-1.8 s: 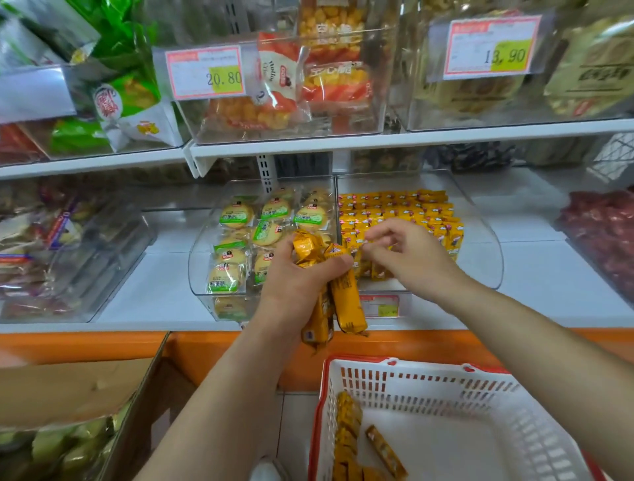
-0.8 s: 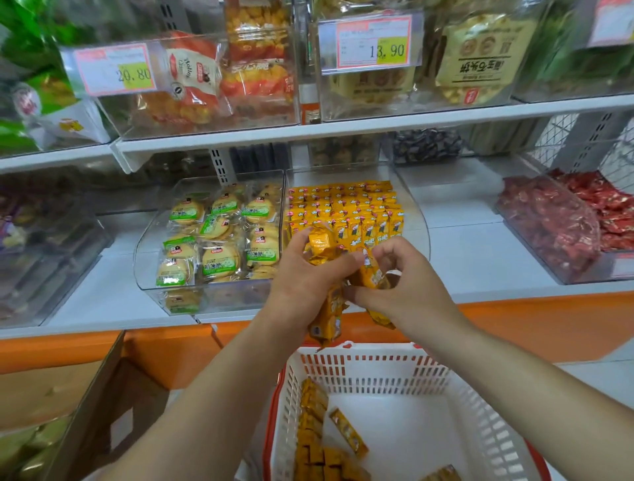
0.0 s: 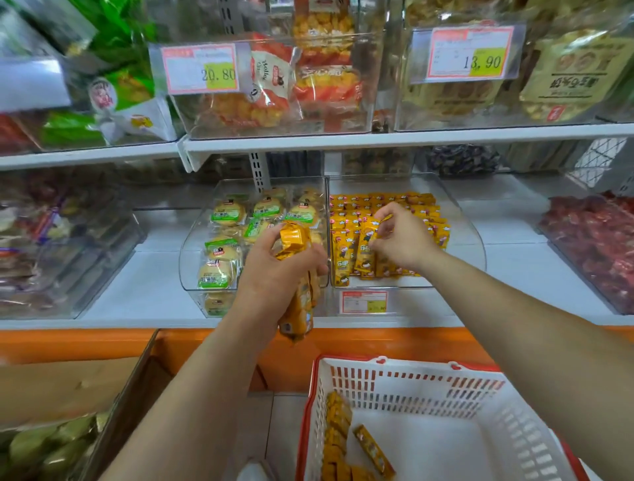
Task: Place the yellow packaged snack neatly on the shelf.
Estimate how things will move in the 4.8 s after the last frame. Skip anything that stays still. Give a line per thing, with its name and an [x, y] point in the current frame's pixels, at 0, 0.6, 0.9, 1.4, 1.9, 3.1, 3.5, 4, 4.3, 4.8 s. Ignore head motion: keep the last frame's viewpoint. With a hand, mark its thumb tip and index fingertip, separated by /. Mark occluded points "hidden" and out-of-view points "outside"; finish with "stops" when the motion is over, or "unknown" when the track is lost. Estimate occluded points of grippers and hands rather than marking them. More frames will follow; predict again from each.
yellow snack packet: [368, 246] [357, 261] stops
yellow snack packet: [299, 250] [317, 258] [377, 269] [417, 272] [401, 267] [399, 243] [374, 254] [374, 263] stops
yellow snack packet: [296, 307] [310, 310] [363, 318] [380, 314] [365, 323] [304, 326] [306, 326] [336, 321] [391, 304] [439, 281]
left hand: [324, 250]/[317, 240] [330, 250]/[326, 245] [376, 255]/[388, 253] [401, 247]/[396, 241] [393, 249]/[393, 257] [331, 250]/[327, 247] [331, 250]/[328, 248] [360, 256]/[356, 256] [410, 256]/[405, 256] [437, 264]/[426, 255]
right hand: [367, 246]/[374, 222] [363, 254]/[372, 226] [382, 275]/[390, 260] [401, 295]/[420, 273] [396, 288]/[414, 273] [389, 249]/[396, 230] [373, 255]/[372, 228] [376, 293]/[374, 279] [391, 326]/[393, 309] [468, 271]/[442, 291]

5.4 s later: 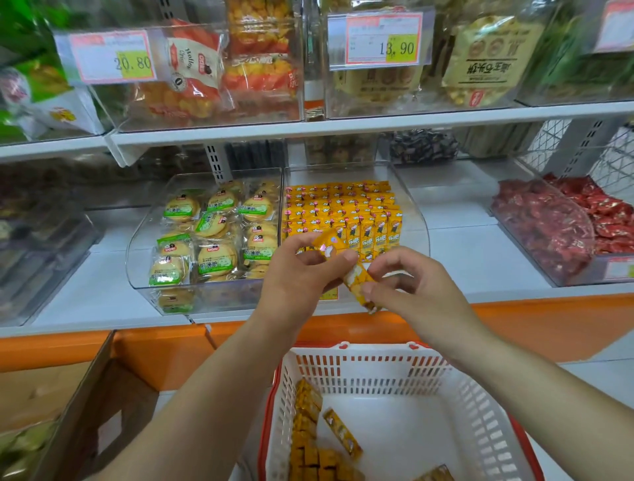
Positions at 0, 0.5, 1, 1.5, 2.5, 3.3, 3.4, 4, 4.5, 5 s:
yellow snack packet: [348, 269] [348, 225] [346, 250] stops
yellow snack packet: hidden hidden hidden hidden outside [414, 455] [412, 459] [409, 449] [429, 382] [478, 332]
yellow snack packet: hidden hidden hidden hidden outside outside outside outside [417, 408] [441, 351]
yellow snack packet: hidden hidden hidden hidden hidden outside outside [367, 473] [376, 394] [405, 362]
yellow snack packet: hidden hidden hidden hidden outside [380, 476] [380, 476] [377, 450] [385, 364] [399, 309]
left hand: [356, 253]/[330, 240] [325, 231]/[312, 234] [312, 277]/[312, 270] [324, 275]/[321, 253] outside/[371, 470] outside/[379, 464] outside/[378, 462] [375, 460]/[375, 440] [390, 368]/[385, 369] [406, 312]/[411, 298]
right hand: [361, 285]/[369, 276] [356, 224]/[363, 196] [344, 245]/[345, 225] [356, 247]/[359, 229] outside [403, 474]/[421, 472] [401, 479]/[419, 478] [399, 464]/[407, 460] [405, 387]/[402, 380] [421, 336]/[413, 325]

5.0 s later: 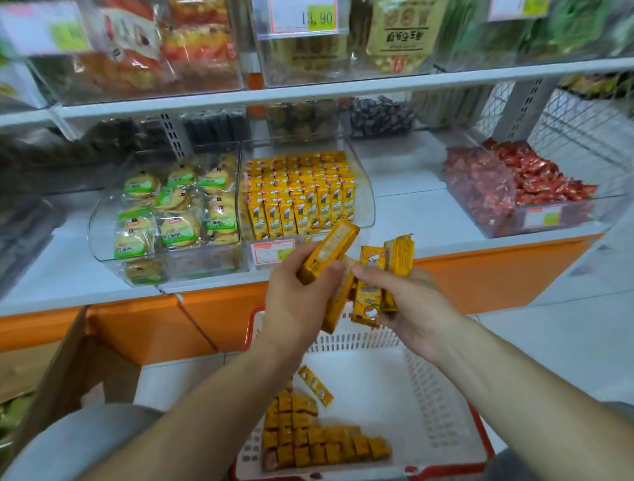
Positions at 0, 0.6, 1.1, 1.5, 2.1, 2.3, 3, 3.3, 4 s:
yellow snack packet: [398, 268] [387, 240] [369, 253] [362, 250] [346, 264] [347, 260] [320, 197] [314, 212] [312, 212]
yellow snack packet: [369, 286] [363, 257] [342, 268] [336, 260] [309, 260] [305, 258] [251, 216] [253, 212] [314, 233]
yellow snack packet: [338, 296] [338, 272] [321, 272] [319, 276] hidden hidden hidden hidden hidden
yellow snack packet: [329, 251] [314, 251] [299, 250] [300, 252] [286, 251] [282, 249] [225, 211] [223, 209] [291, 229]
left hand: [340, 256]/[340, 242] [344, 265]/[335, 251] [329, 260]/[316, 247] [322, 247]/[317, 248] [315, 245]/[310, 251] [312, 242]/[307, 247] [256, 207]/[248, 212] [255, 205]/[249, 210] [320, 226]/[319, 232]
right hand: [350, 273]/[350, 269] [345, 248]/[343, 237] [344, 266]/[340, 252] [343, 259]/[337, 243] [346, 256]/[330, 254] [342, 255]/[336, 253] [317, 202]/[322, 177] [315, 219]/[311, 200] [311, 252]/[320, 214]

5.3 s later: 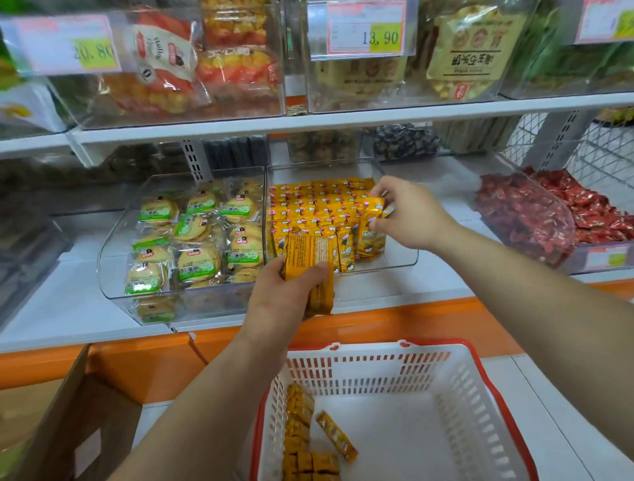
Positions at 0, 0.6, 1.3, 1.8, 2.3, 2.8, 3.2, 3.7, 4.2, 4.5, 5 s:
yellow snack packet: [369, 226] [362, 243] stops
yellow snack packet: [323, 275] [312, 273] [404, 309] [407, 297] [397, 269] [383, 228] [382, 239] [391, 241] stops
yellow snack packet: [299, 260] [289, 257] [376, 294] [369, 293] [350, 294] [325, 274] [327, 269] [383, 275] [403, 277] [412, 250] [386, 223]
left hand: [324, 259]/[315, 254] [312, 256]/[301, 250] [403, 304]/[404, 290] [398, 306]/[393, 295] [364, 291]/[367, 291] [336, 268]/[335, 266] [338, 260]/[333, 255] [400, 281]/[388, 261] [403, 287]/[396, 269] [386, 264]/[378, 249] [364, 249]/[359, 211]
right hand: [370, 226]/[371, 203] [360, 244]/[362, 218] [395, 276]/[384, 256] [425, 282]/[418, 258] [410, 262]/[406, 236] [388, 221]/[378, 208] [390, 228]/[383, 214] [390, 260]/[382, 251] [426, 252]/[417, 264] [427, 240]/[424, 219] [393, 214]/[383, 194]

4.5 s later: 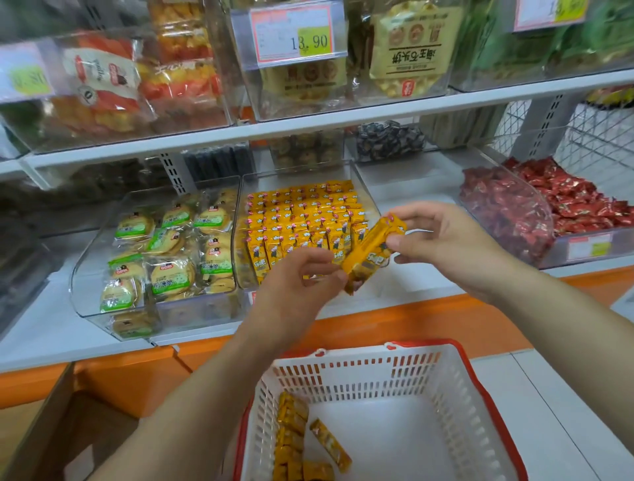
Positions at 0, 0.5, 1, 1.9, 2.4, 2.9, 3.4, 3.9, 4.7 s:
yellow snack packet: [371, 253] [356, 225] [349, 225] [352, 231] [346, 238] [349, 248] [349, 248] [349, 248] hidden
left hand: [344, 269]/[337, 253] [340, 253]/[334, 215] [336, 247]/[329, 218] [336, 247]/[329, 219] [337, 251]/[328, 213] [314, 275]/[313, 206] [286, 279]/[302, 202] [314, 272]/[318, 204] [358, 249]/[357, 197]
right hand: [385, 241]/[381, 220] [363, 217]/[351, 197] [349, 212]/[343, 192] [348, 222]/[340, 203] [339, 232]/[338, 214] [346, 242]/[367, 193] stops

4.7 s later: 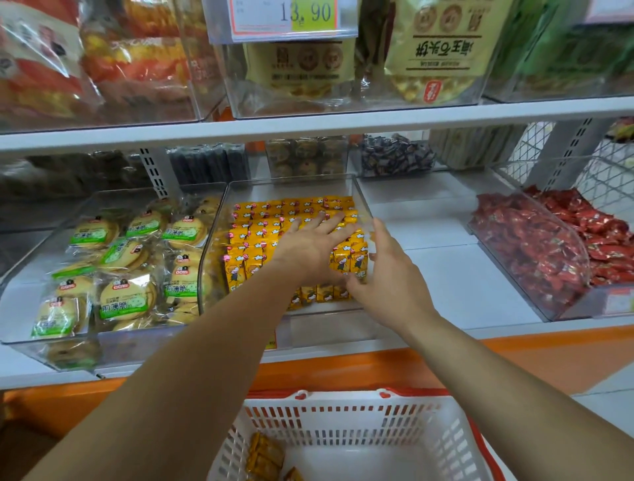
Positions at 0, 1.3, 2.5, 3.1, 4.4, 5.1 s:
yellow snack packet: [294, 475] outside outside [325, 448] [271, 339] [242, 329]
yellow snack packet: hidden hidden outside [324, 479] [308, 358] [270, 369]
yellow snack packet: hidden hidden outside outside [336, 348] [291, 352]
yellow snack packet: hidden hidden outside outside [385, 369] [372, 376]
left hand: [353, 277]/[356, 217] outside outside [327, 456]/[323, 432] [315, 348]/[319, 327] [302, 328]/[296, 322]
right hand: [345, 274]/[373, 214] outside outside outside [352, 362]/[337, 328] [359, 345]/[335, 353]

